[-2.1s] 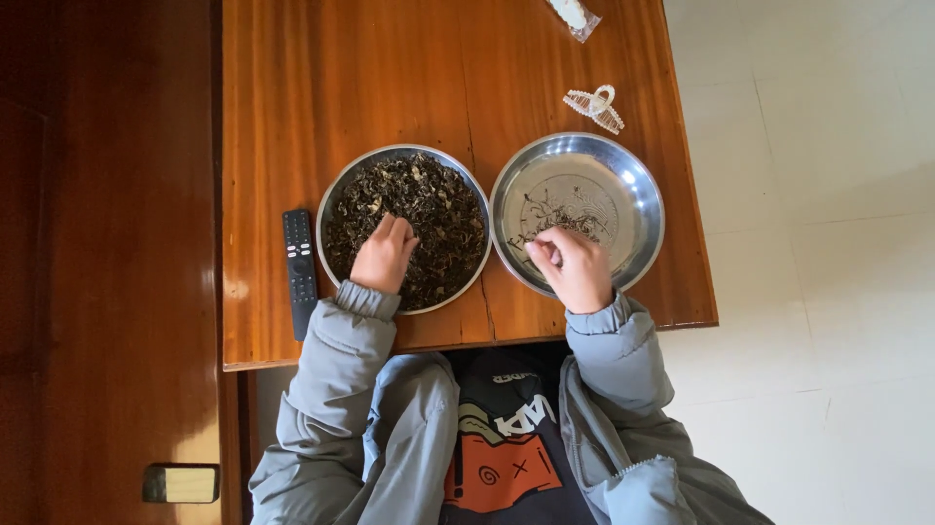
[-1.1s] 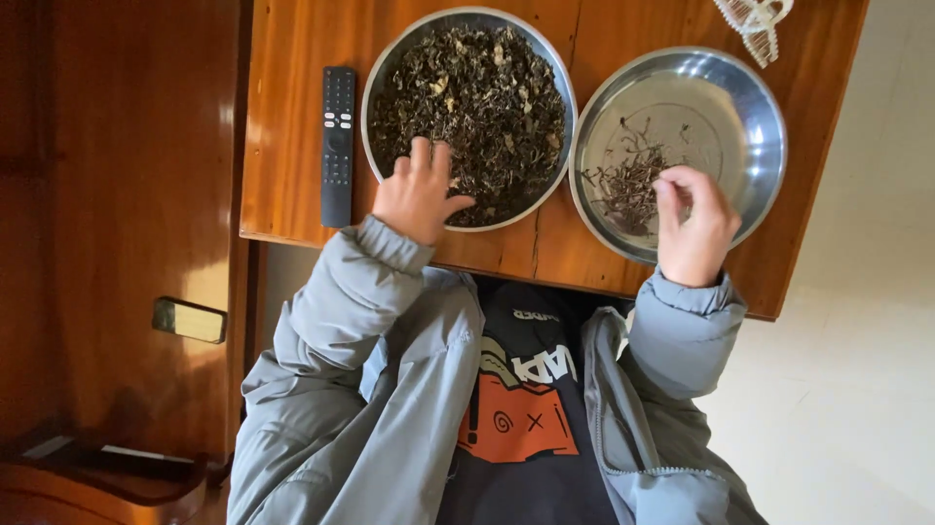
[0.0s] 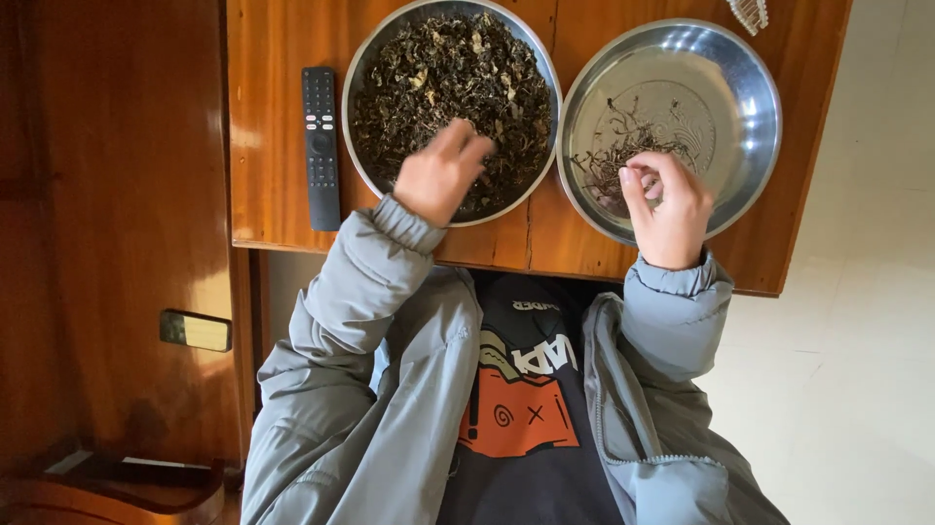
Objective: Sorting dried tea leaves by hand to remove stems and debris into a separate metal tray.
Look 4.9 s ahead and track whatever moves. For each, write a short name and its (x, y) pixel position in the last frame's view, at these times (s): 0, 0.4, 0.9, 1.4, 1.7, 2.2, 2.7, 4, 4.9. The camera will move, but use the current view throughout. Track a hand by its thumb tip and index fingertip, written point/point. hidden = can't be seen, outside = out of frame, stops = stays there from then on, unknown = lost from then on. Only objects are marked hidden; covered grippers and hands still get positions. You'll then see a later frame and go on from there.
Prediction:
left hand: (483, 163)/(487, 148) (493, 160)/(500, 161) (486, 157)/(486, 164) (486, 170)/(482, 169) (479, 167)/(474, 162) (529, 164)/(520, 159) (518, 168)/(514, 163) (478, 169)/(464, 160) (445, 126)/(439, 116)
right hand: (628, 163)/(633, 163) (628, 165)/(634, 166) (587, 173)/(594, 170) (501, 168)/(504, 160) (522, 158)/(522, 160) (641, 157)/(649, 169) (627, 168)/(633, 169) (646, 167)/(653, 178) (633, 167)/(639, 177)

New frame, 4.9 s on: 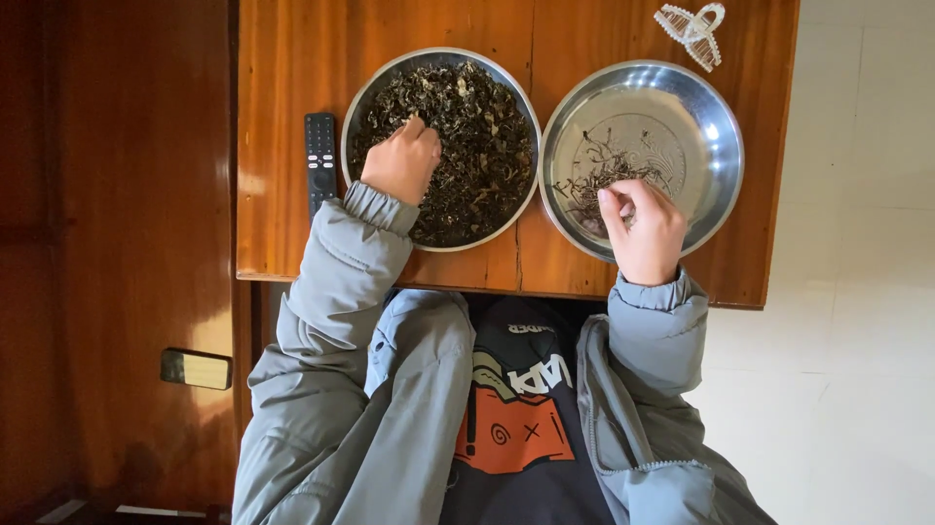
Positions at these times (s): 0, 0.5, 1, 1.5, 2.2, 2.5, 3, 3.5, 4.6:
left hand: (435, 160)/(429, 152) (436, 163)/(427, 154) (498, 188)/(493, 181) (499, 195)/(494, 198) (441, 183)/(428, 174) (442, 181)/(432, 176) (445, 182)/(435, 182) (444, 184)/(435, 185) (489, 199)/(480, 197)
right hand: (606, 188)/(612, 197) (600, 189)/(606, 196) (540, 203)/(547, 196) (566, 200)/(563, 200) (605, 191)/(609, 190) (601, 190)/(605, 192) (595, 193)/(599, 193) (594, 192)/(597, 195) (502, 200)/(498, 190)

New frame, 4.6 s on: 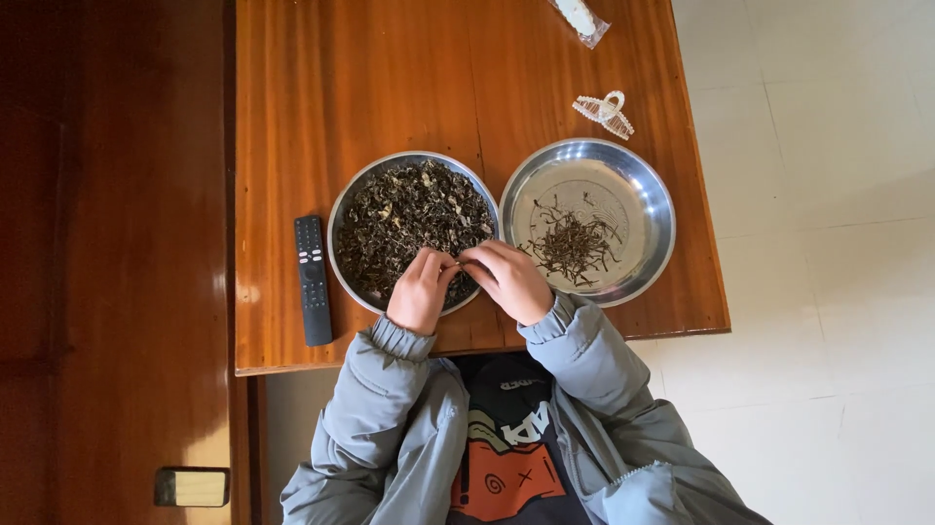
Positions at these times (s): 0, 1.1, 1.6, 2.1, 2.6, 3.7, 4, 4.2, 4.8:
dried tea stem: (460, 264) (497, 270) (541, 256) hidden hidden hidden hidden hidden hidden
left hand: (457, 266)/(449, 265) (493, 271)/(493, 270) (457, 256)/(459, 255) (402, 254)/(395, 260) (396, 249)/(397, 249) (423, 256)/(416, 247) stops
right hand: (466, 264)/(462, 256) (504, 273)/(502, 272) (546, 253)/(544, 253) (589, 233)/(600, 237) (585, 228)/(588, 230) (568, 233)/(570, 235) (567, 231)/(567, 233) (564, 234)/(567, 235) (556, 243)/(559, 242)

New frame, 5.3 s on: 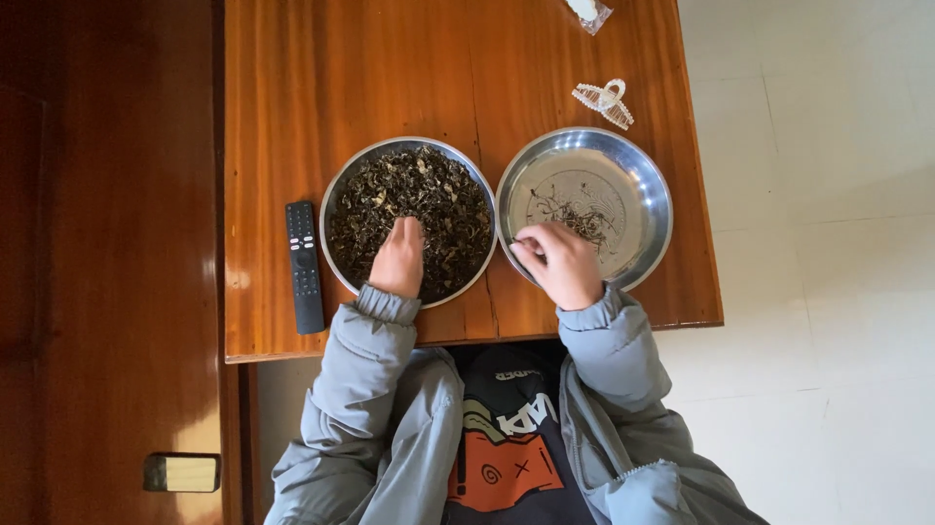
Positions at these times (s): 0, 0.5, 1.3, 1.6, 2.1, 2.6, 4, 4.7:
left hand: (418, 240)/(417, 235) (476, 257)/(478, 249) (417, 230)/(409, 220) (418, 230)/(410, 220) (435, 224)/(420, 220) (427, 221)/(418, 212) (416, 229)/(420, 229) (429, 236)/(428, 235)
right hand: (517, 242)/(520, 238) (481, 254)/(482, 249) (560, 224)/(564, 218) (554, 229)/(558, 222) (545, 231)/(548, 227) (542, 234)/(547, 229) (461, 241)/(460, 229) (481, 241)/(476, 238)

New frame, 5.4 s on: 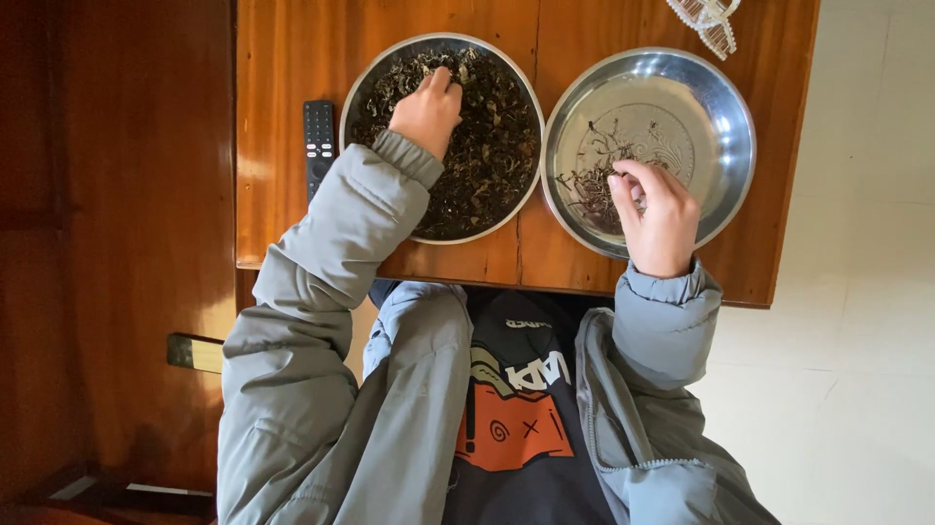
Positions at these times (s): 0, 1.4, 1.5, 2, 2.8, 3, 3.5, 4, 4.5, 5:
left hand: (452, 124)/(449, 100) (487, 147)/(487, 138) (500, 158)/(500, 151) (534, 187)/(540, 185) (462, 165)/(463, 132) (463, 144)/(462, 129) (451, 127)/(457, 108) (446, 137)/(440, 145) (477, 162)/(469, 162) (551, 202)/(538, 198)
right hand: (616, 175)/(617, 169) (562, 185)/(564, 173) (544, 189)/(550, 176) (547, 189)/(545, 185) (615, 172)/(622, 171) (614, 170)/(620, 170) (612, 169)/(617, 173) (604, 172)/(611, 176) (570, 181)/(574, 177) (555, 198)/(552, 195)

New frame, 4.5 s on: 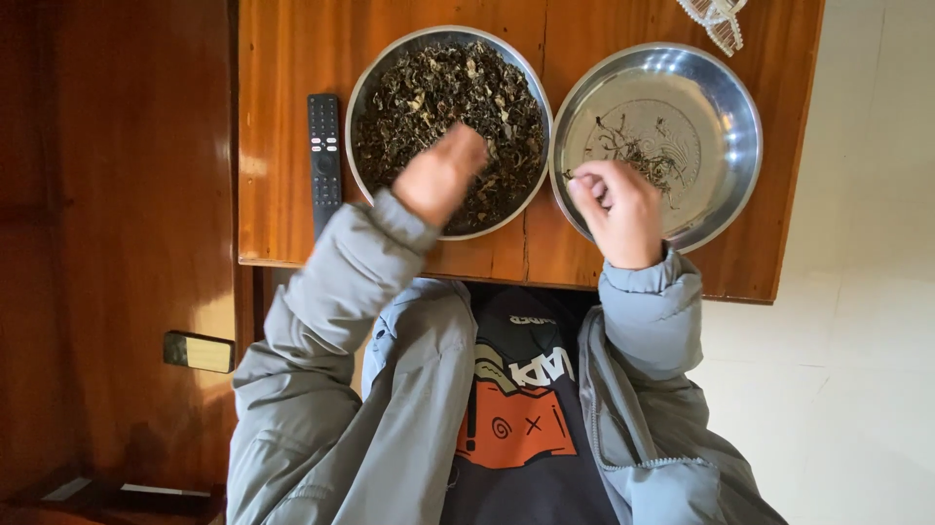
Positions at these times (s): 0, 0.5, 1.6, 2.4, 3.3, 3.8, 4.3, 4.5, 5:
dried tea stem: hidden hidden hidden hidden (478, 154) (493, 184) (495, 189) (543, 185) hidden
left hand: (484, 159)/(477, 159) (559, 198)/(546, 195) (469, 142)/(465, 131) (464, 139)/(469, 134) (466, 154)/(476, 150) (482, 185)/(490, 183) (475, 183)/(478, 178) (470, 181)/(467, 177) (464, 168)/(463, 159)
right hand: (578, 178)/(582, 174) (564, 194)/(561, 191) (615, 182)/(618, 176) (609, 184)/(611, 180) (580, 186)/(579, 180) (500, 189)/(496, 173) (511, 190)/(509, 189) (549, 184)/(550, 181) (653, 170)/(658, 171)

